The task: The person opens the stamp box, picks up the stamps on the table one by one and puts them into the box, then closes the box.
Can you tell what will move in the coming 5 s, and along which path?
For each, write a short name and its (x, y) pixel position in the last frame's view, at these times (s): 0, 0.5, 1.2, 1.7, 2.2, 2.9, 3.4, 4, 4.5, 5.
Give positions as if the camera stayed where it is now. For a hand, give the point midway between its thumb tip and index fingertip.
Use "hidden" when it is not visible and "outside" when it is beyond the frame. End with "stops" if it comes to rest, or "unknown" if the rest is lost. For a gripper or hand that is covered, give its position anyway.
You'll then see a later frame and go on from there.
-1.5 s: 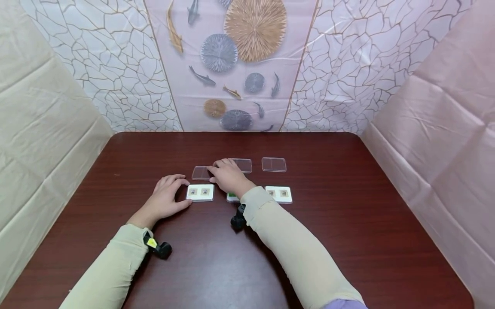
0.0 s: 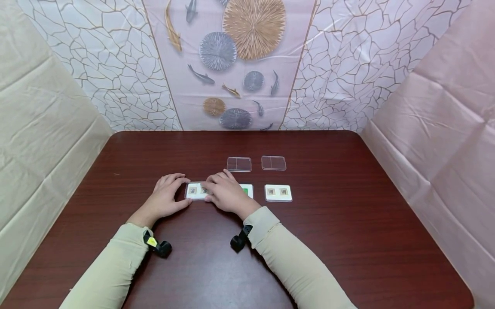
clear plastic lid: (239, 164) (239, 164) (239, 164) (239, 164) (239, 164) (239, 165) (240, 170) (240, 182) (239, 191) (240, 191)
left hand: (196, 190) (197, 191) (197, 189) (196, 186) (212, 183) (236, 190) stops
right hand: (209, 191) (209, 192) (209, 191) (209, 189) (230, 171) (248, 165) (250, 170) (251, 184) (251, 192) (251, 194)

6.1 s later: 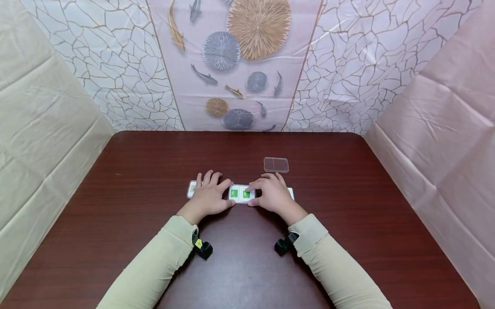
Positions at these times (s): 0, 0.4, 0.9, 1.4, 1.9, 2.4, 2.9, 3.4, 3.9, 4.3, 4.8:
clear plastic lid: (276, 164) (276, 164) (276, 164) (276, 165) (277, 171) (280, 187) (280, 195) stops
left hand: (239, 192) (238, 192) (245, 192) (262, 193) (271, 194) (270, 193) (274, 193) stops
right hand: (252, 196) (252, 196) (272, 177) (287, 163) (287, 171) (291, 188) (291, 197) stops

